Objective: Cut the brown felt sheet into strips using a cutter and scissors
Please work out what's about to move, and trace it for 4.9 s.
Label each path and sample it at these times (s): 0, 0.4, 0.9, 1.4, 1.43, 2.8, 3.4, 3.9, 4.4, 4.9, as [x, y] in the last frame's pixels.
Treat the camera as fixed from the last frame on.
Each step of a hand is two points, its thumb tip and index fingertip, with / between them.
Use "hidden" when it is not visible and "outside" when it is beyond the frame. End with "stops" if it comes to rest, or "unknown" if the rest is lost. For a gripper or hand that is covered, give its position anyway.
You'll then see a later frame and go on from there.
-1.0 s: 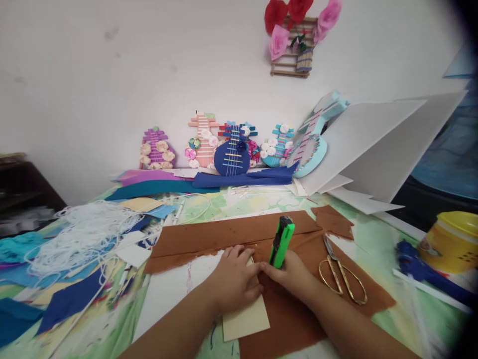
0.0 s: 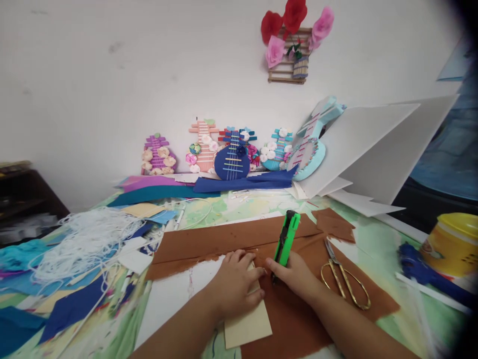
green utility knife: [287, 239] [284, 241] [282, 241] [281, 241] [282, 240] [287, 240] [288, 243] [282, 246] [290, 241] [283, 248]
right hand: [267, 259]/[278, 269] [265, 259]/[274, 270] [265, 262]/[274, 270] [265, 262]/[273, 270] [265, 261]/[274, 269] [267, 263]/[275, 272] [267, 264]/[280, 273] [266, 269]/[278, 275] [269, 264]/[281, 272] [266, 272]/[280, 278]

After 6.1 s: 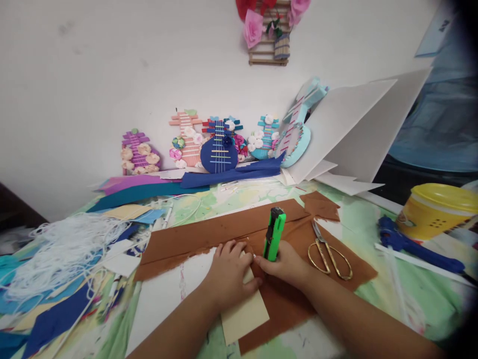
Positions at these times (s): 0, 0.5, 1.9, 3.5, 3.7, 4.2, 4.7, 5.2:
green utility knife: [274, 235] [278, 232] [273, 236] [290, 255] [287, 256] [267, 240] stops
gold-handled scissors: [325, 248] [325, 248] [325, 248] [325, 248] [325, 248] [325, 248] [323, 247] [331, 226]
cream rectangular card: [244, 309] [245, 308] [241, 314] [241, 314] [235, 320] [189, 307] [192, 316] [192, 316]
left hand: [260, 281]/[254, 260] [259, 281]/[254, 259] [257, 285]/[254, 256] [266, 295]/[255, 253] [259, 296]/[256, 257] [262, 319]/[255, 306] [271, 328]/[257, 326] [267, 331]/[262, 329]
right hand: [257, 259]/[272, 263] [258, 255]/[269, 258] [256, 259]/[270, 263] [271, 241]/[265, 227] [283, 234]/[281, 225] [310, 226]/[305, 230] [329, 268]/[321, 269] [332, 223]/[325, 221]

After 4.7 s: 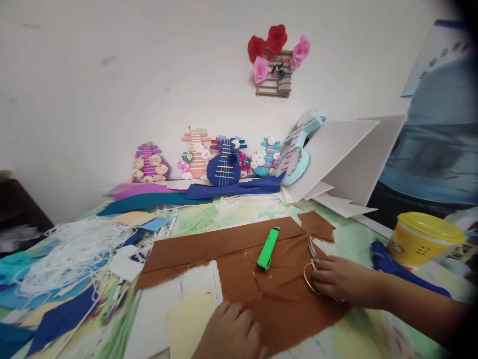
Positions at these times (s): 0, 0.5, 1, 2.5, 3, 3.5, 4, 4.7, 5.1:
gold-handled scissors: [316, 265] [320, 245] [279, 276] [267, 259] stops
left hand: [263, 342]/[249, 338] [258, 336]/[254, 337] [272, 302]/[267, 262] [261, 315]/[255, 278] [262, 316]/[253, 275] [259, 311]/[253, 277] [254, 303]/[254, 277] [248, 298]/[254, 278] [249, 299]/[253, 278]
right hand: [320, 286]/[313, 287] [321, 241]/[315, 240] [272, 248]/[264, 239] [270, 211]/[257, 228] [271, 215]/[257, 232] [265, 214]/[254, 231] [270, 214]/[257, 229] [275, 216]/[263, 231] [272, 217]/[262, 231]

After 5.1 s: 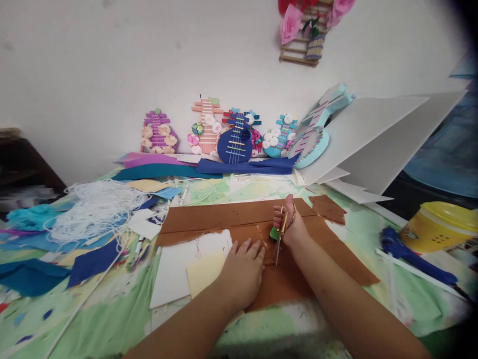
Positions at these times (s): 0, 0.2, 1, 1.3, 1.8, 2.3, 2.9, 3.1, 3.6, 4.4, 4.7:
gold-handled scissors: [282, 229] [282, 229] [280, 234] [274, 235] [270, 232] [272, 239] [271, 246] [271, 246] [273, 251] [284, 244] [284, 245]
right hand: [291, 193]/[278, 207] [292, 193]/[278, 207] [286, 196]/[274, 210] [264, 201]/[265, 212] [258, 200]/[264, 213] [259, 200]/[260, 214] [258, 208]/[261, 222] [257, 209]/[263, 223] [260, 207]/[260, 225] [290, 202]/[278, 216] [287, 203]/[278, 218]

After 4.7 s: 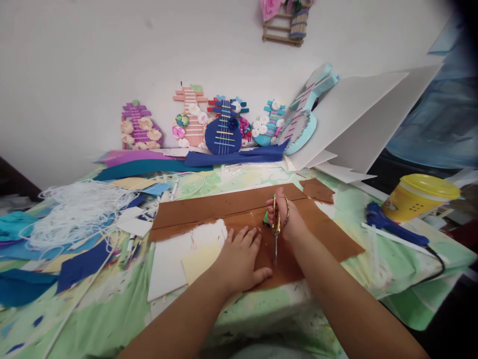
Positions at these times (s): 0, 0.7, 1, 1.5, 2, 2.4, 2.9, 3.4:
gold-handled scissors: [276, 227] [270, 238] [270, 240] [277, 242] [279, 245] [278, 245] [277, 238] [274, 239]
right hand: [278, 187]/[269, 203] [256, 198]/[259, 213] [256, 201]/[261, 216] [264, 199]/[267, 216] [263, 200]/[264, 217] [262, 200]/[265, 215] [262, 197]/[265, 211] [259, 199]/[262, 213]

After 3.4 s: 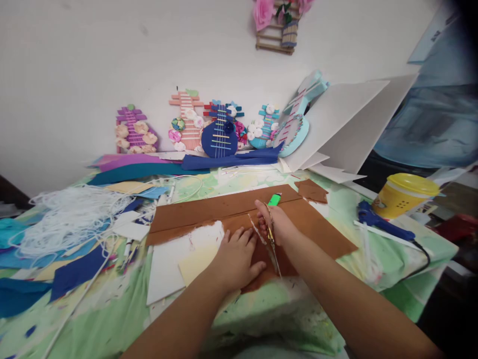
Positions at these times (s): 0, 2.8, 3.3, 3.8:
gold-handled scissors: [271, 237] [310, 216] [315, 208] [332, 232]
right hand: [255, 200]/[259, 214] [310, 220]/[303, 218] [303, 207]/[309, 213] [288, 204]/[286, 205]

